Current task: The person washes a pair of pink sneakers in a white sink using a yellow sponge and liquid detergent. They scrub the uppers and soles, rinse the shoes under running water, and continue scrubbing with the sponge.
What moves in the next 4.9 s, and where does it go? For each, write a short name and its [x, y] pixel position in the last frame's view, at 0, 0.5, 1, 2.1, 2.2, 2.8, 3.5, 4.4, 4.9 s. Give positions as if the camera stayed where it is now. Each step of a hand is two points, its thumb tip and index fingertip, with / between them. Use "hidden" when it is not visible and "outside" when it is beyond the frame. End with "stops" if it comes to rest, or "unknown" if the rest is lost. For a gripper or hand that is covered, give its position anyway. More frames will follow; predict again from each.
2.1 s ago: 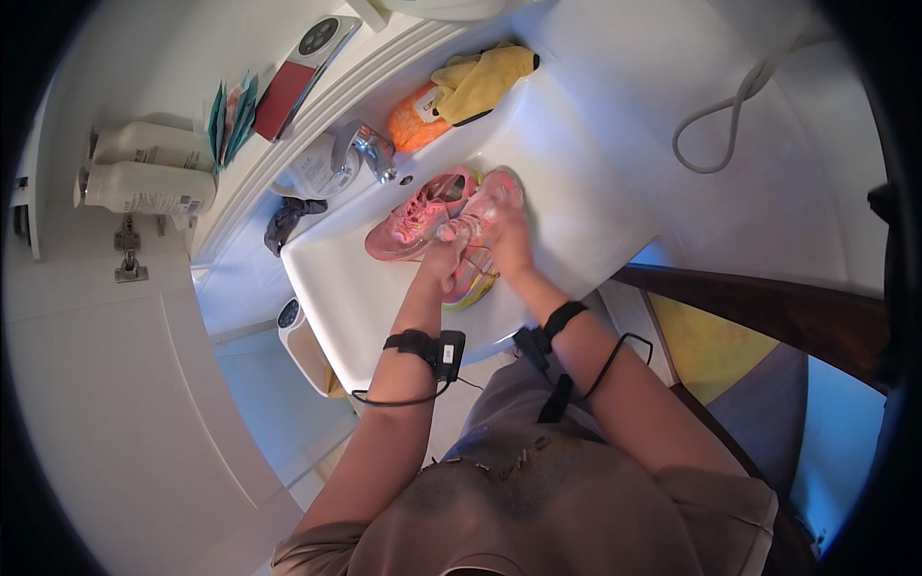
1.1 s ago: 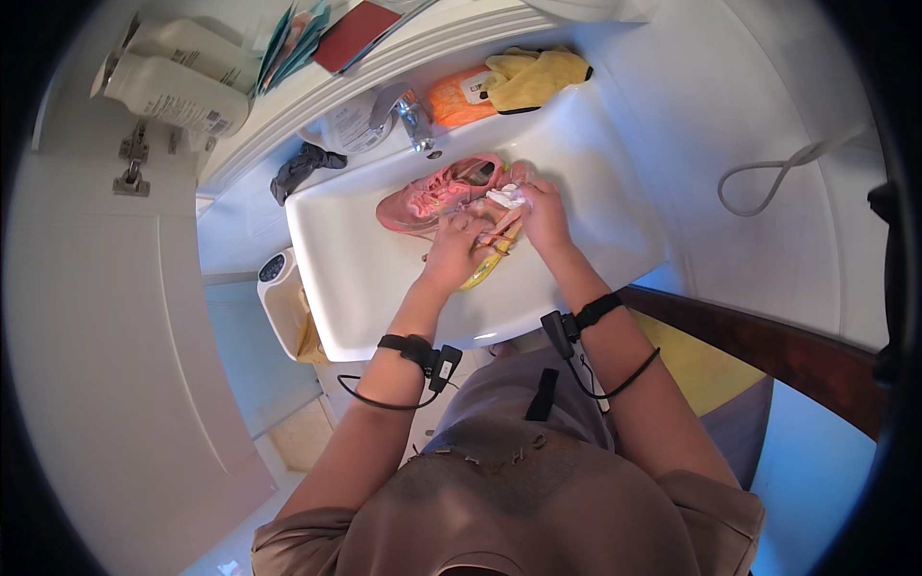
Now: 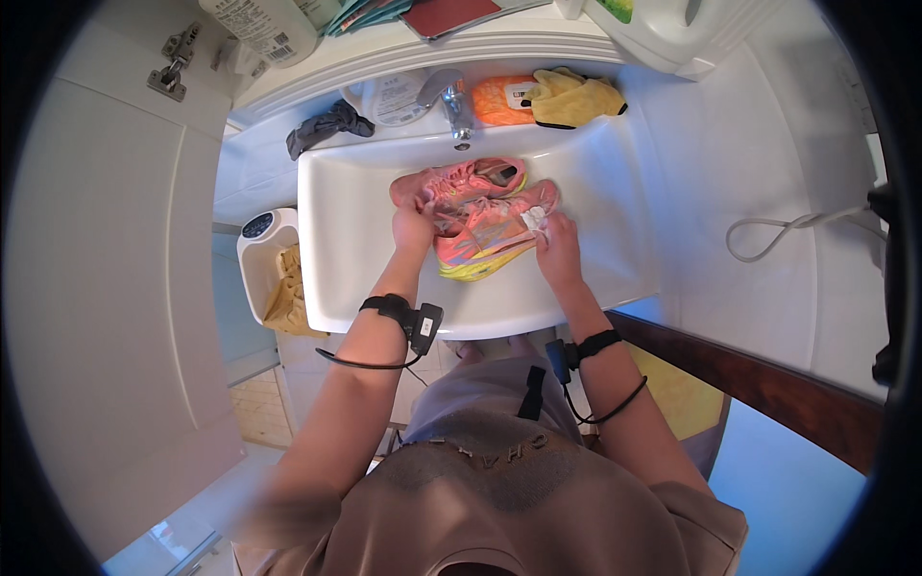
pink sneaker with yellow sole: [493, 233] [498, 227] [504, 216] [519, 233] [517, 233] [519, 230] [493, 249] [488, 249] [491, 240]
small white cleaning wipe: [534, 219] [520, 219] [473, 228] [486, 260] [497, 254] [488, 252] [524, 214] [506, 220] [479, 266]
left hand: [440, 205]/[429, 210] [472, 231]/[468, 234] [460, 231]/[467, 227] [474, 262]/[477, 258] [475, 262]/[477, 258] [474, 260]/[475, 258] [477, 250]/[474, 251] [467, 244]/[463, 258] [467, 243]/[466, 256]
right hand: [541, 236]/[544, 226] [522, 238]/[519, 226] [490, 236]/[482, 229] [505, 255]/[505, 257] [507, 254]/[507, 255] [499, 254]/[498, 255] [543, 216]/[536, 200] [515, 228]/[507, 222] [500, 261]/[490, 256]

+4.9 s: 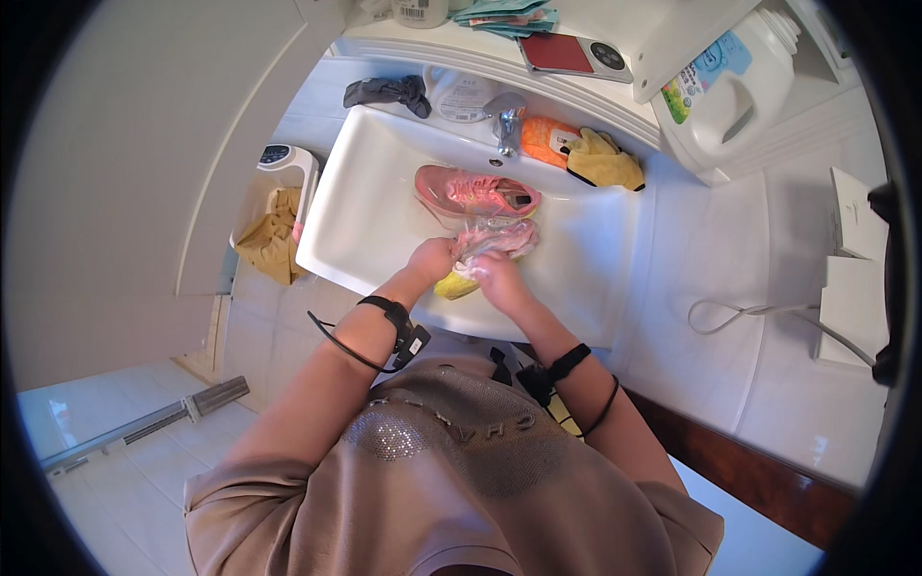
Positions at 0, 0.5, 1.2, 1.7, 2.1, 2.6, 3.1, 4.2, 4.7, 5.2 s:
pink sneaker with yellow sole: [487, 251] [485, 256] [485, 255] [484, 255] [484, 259] [493, 254] [468, 251] [453, 250] [446, 245] [446, 244]
small white cleaning wipe: [470, 268] [510, 256] [506, 258] [513, 244] [513, 249] [531, 210] [556, 213] [474, 256] [460, 231] [451, 238]
left hand: [466, 245]/[459, 256] [469, 243]/[460, 257] [467, 241]/[458, 255] [468, 241]/[459, 255] [473, 242]/[467, 248] [469, 219]/[475, 239] [423, 233]/[437, 244] [431, 243]/[437, 249] [422, 266]/[409, 251] [429, 258]/[399, 235]
right hand: [490, 270]/[483, 263] [493, 261]/[488, 254] [503, 262]/[501, 253] [518, 249]/[517, 238] [515, 251]/[514, 242] [540, 213]/[538, 201] [561, 219]/[561, 208] [480, 265]/[479, 253] [462, 241]/[464, 225] [456, 248]/[458, 234]

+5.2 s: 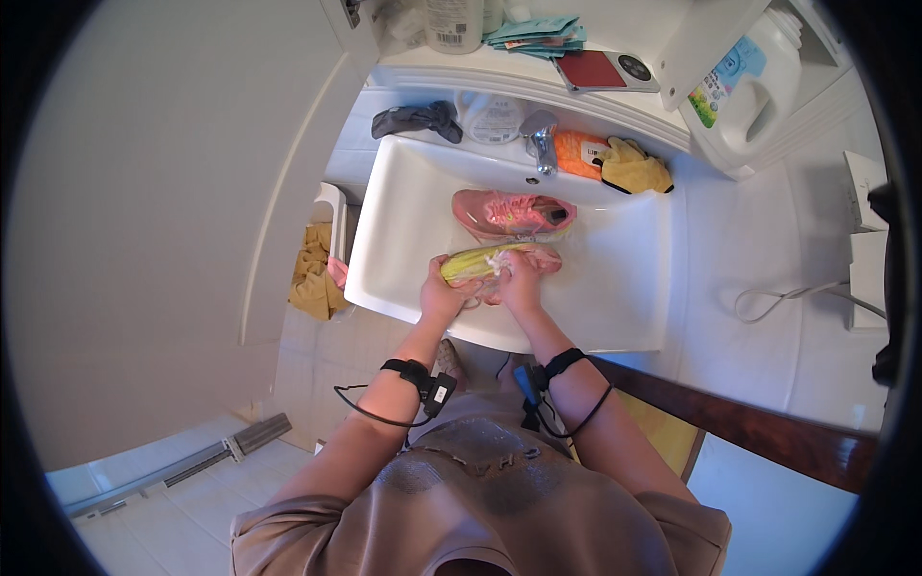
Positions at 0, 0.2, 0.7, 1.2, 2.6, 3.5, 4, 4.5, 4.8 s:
pink sneaker with yellow sole: [493, 266] [511, 258] [510, 255] [503, 257] [552, 253] [475, 226] [516, 219] [532, 201] [518, 192]
pink sneaker with yellow sole: [513, 215] [513, 215] [513, 215] [513, 215] [513, 215] [532, 229] [598, 267] [599, 276] [603, 275]
small white cleaning wipe: [497, 261] [447, 267] [474, 246] [511, 248] [551, 260] [540, 255] [598, 288] [603, 304] [602, 308]
left hand: [478, 282]/[445, 262] [472, 279]/[439, 263] [468, 283]/[447, 269] [477, 284]/[454, 269] [468, 288]/[452, 274] [389, 276]/[390, 286] [437, 241]/[440, 249] [442, 221]/[437, 227] [518, 274]/[517, 253]
right hand: [503, 269]/[504, 256] [469, 268]/[464, 260] [485, 251]/[480, 242] [519, 256]/[517, 251] [543, 264]/[547, 254] [543, 238]/[550, 235] [604, 272]/[612, 273] [607, 288]/[614, 289] [607, 290]/[615, 291]

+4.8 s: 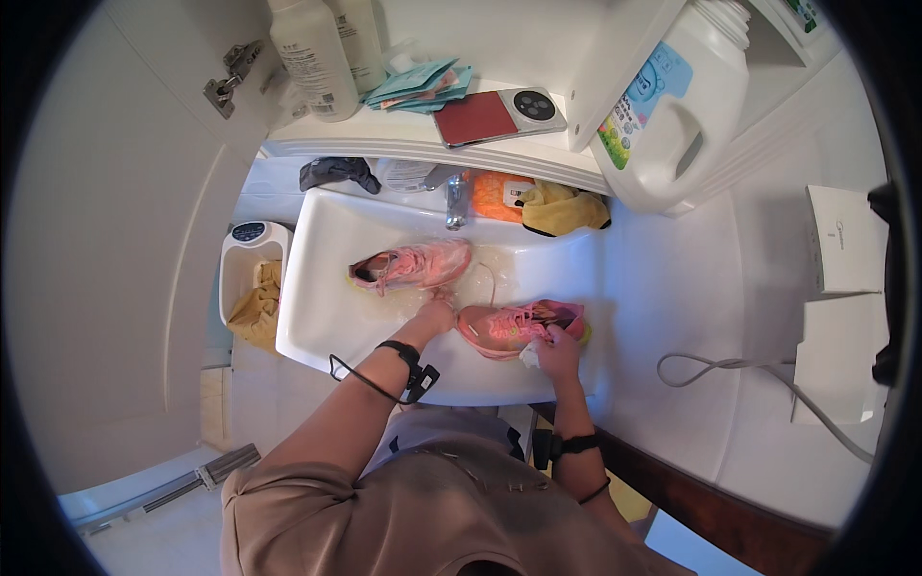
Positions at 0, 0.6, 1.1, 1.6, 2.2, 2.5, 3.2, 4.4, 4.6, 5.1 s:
pink sneaker with yellow sole: [520, 327] [522, 328] [519, 327] [505, 334] [423, 294] [430, 297] [439, 319] [426, 334] [447, 331] [450, 326]
small white cleaning wipe: [530, 354] [532, 362] [534, 359] [533, 359] [458, 327] [432, 338] [385, 299] [424, 308] [390, 336] [398, 315]
left hand: [452, 317]/[452, 294] [460, 291]/[455, 274] [458, 296]/[452, 283] [460, 305]/[457, 305] [433, 305]/[393, 242] [436, 317]/[423, 239] [412, 346]/[385, 292] [410, 350]/[407, 312] [409, 350]/[408, 315] [409, 346]/[410, 323]
right hand: [535, 336]/[546, 335] [539, 343]/[546, 343] [538, 342]/[547, 344] [535, 341]/[537, 342] [458, 311]/[453, 313] [428, 315]/[421, 320] [388, 303]/[385, 287] [435, 315]/[426, 308] [410, 332]/[398, 332] [403, 320]/[400, 315]

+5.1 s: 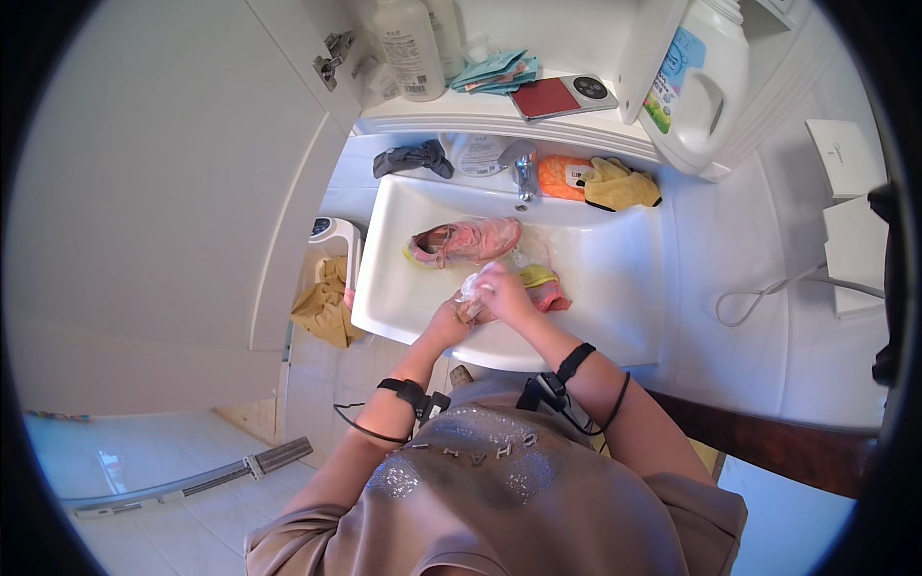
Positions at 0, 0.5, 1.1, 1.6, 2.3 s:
pink sneaker with yellow sole: [524, 292] [522, 292] [523, 295] [501, 303] [500, 304]
small white cleaning wipe: [474, 287] [480, 280] [485, 285] [533, 228] [528, 235]
right hand: [479, 291]/[476, 286] [489, 282]/[483, 273] [494, 286]/[495, 279] [531, 222]/[528, 217] [530, 218]/[519, 223]

